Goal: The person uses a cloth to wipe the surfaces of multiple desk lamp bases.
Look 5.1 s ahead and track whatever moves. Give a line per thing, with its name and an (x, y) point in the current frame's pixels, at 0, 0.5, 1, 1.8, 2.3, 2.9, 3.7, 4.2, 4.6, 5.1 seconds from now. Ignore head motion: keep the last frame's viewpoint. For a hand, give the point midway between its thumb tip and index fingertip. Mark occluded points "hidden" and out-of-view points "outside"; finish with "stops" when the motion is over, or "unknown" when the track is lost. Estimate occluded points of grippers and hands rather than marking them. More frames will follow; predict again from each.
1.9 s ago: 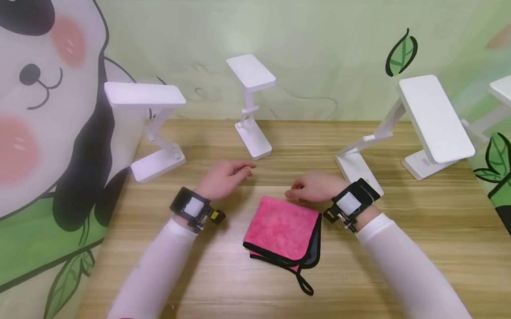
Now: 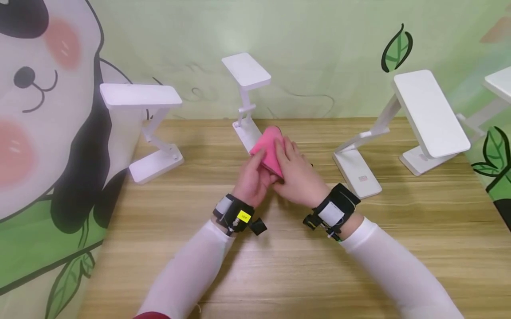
pink cloth with black trim: (270, 149) (271, 146) (294, 142) (302, 145) (303, 144) (300, 142) (207, 190) (203, 178) (203, 181) (204, 190)
white folding desk lamp: (148, 132) (148, 132) (148, 132) (150, 133) (159, 139) (182, 143) stops
left hand: (265, 144) (268, 145) (189, 154) (160, 138) (173, 145) (192, 147) stops
right hand: (271, 162) (280, 154) (293, 142) (302, 142) (304, 140) (304, 135) (206, 201) (194, 185) (200, 186) (201, 195)

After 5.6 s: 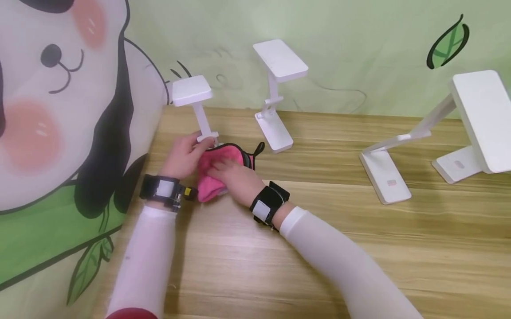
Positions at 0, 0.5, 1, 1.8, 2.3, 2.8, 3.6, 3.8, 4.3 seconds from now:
pink cloth with black trim: (221, 168) (226, 184) (217, 168) (224, 183) (218, 171) (223, 185) (225, 184) (226, 185) (220, 168)
right hand: (215, 174) (229, 190) (211, 170) (225, 188) (215, 175) (223, 190) (225, 187) (224, 190) (215, 174)

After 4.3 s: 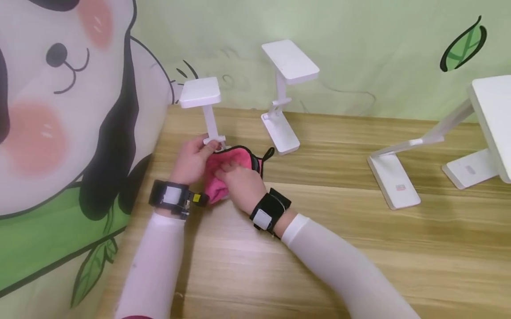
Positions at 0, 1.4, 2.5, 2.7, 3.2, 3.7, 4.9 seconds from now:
pink cloth with black trim: (225, 169) (228, 182) (224, 174) (222, 168) (232, 187) (226, 174) (228, 188)
right hand: (220, 175) (226, 185) (221, 180) (217, 173) (232, 191) (220, 178) (222, 193)

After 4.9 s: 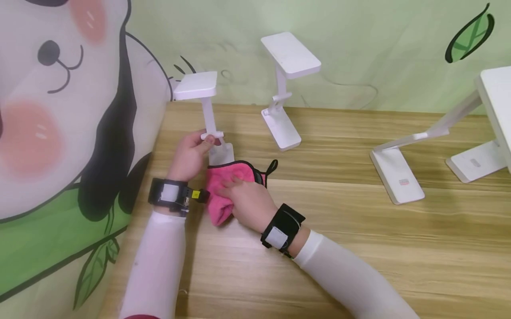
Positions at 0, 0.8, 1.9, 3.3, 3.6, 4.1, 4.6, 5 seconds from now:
pink cloth with black trim: (228, 186) (228, 183) (230, 187) (253, 182) (255, 183) (258, 182) (274, 171) (293, 167)
white folding desk lamp: (212, 134) (212, 134) (214, 135) (199, 108) (197, 105) stops
left hand: (219, 138) (218, 138) (219, 140) (203, 111) (202, 107) (199, 104) (209, 121) (257, 112)
right hand: (223, 191) (222, 187) (227, 190) (258, 180) (259, 180) (262, 180) (281, 165) (298, 160)

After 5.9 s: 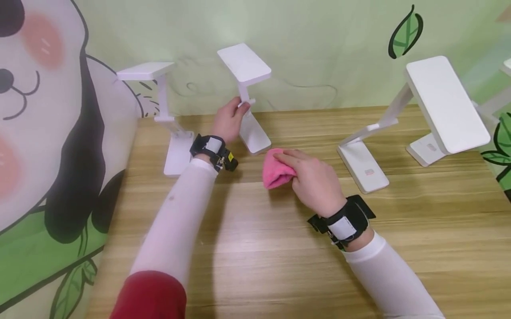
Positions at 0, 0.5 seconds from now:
white folding desk lamp: (246, 101) (253, 122)
left hand: (247, 109) (251, 128)

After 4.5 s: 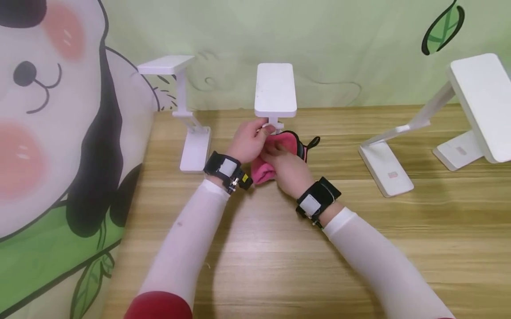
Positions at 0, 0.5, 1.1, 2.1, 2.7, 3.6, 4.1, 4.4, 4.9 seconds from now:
pink cloth with black trim: (273, 152) (272, 163) (273, 171) (272, 172) (272, 164) stops
right hand: (262, 159) (263, 169) (267, 177) (267, 177) (265, 170) (265, 165) stops

